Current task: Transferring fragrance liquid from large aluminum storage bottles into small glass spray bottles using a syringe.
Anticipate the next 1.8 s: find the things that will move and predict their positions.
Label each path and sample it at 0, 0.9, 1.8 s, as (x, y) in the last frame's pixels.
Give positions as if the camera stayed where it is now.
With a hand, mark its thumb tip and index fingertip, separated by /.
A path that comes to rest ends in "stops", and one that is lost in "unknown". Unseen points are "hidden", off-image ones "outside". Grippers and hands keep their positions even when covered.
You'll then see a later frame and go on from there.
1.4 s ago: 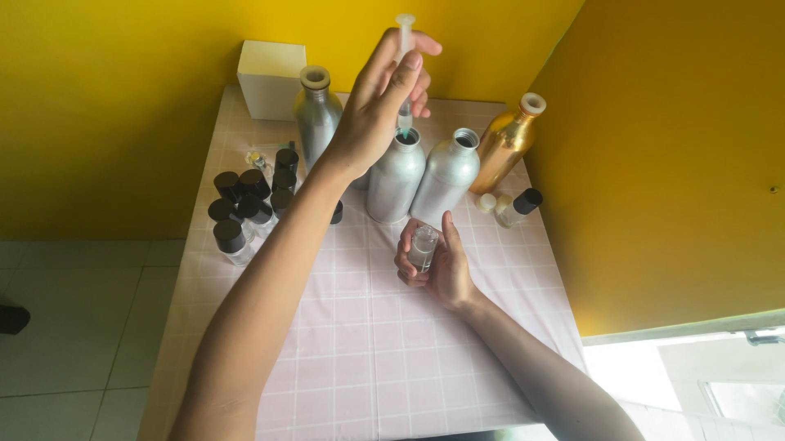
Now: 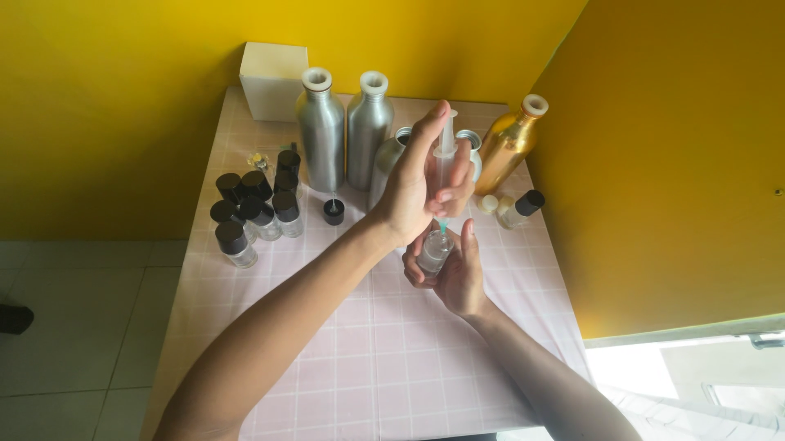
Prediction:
clear plastic syringe: (444, 169) (429, 174) (429, 178)
left hand: (437, 108)/(442, 182) (432, 121)/(428, 168) (433, 129)/(429, 165)

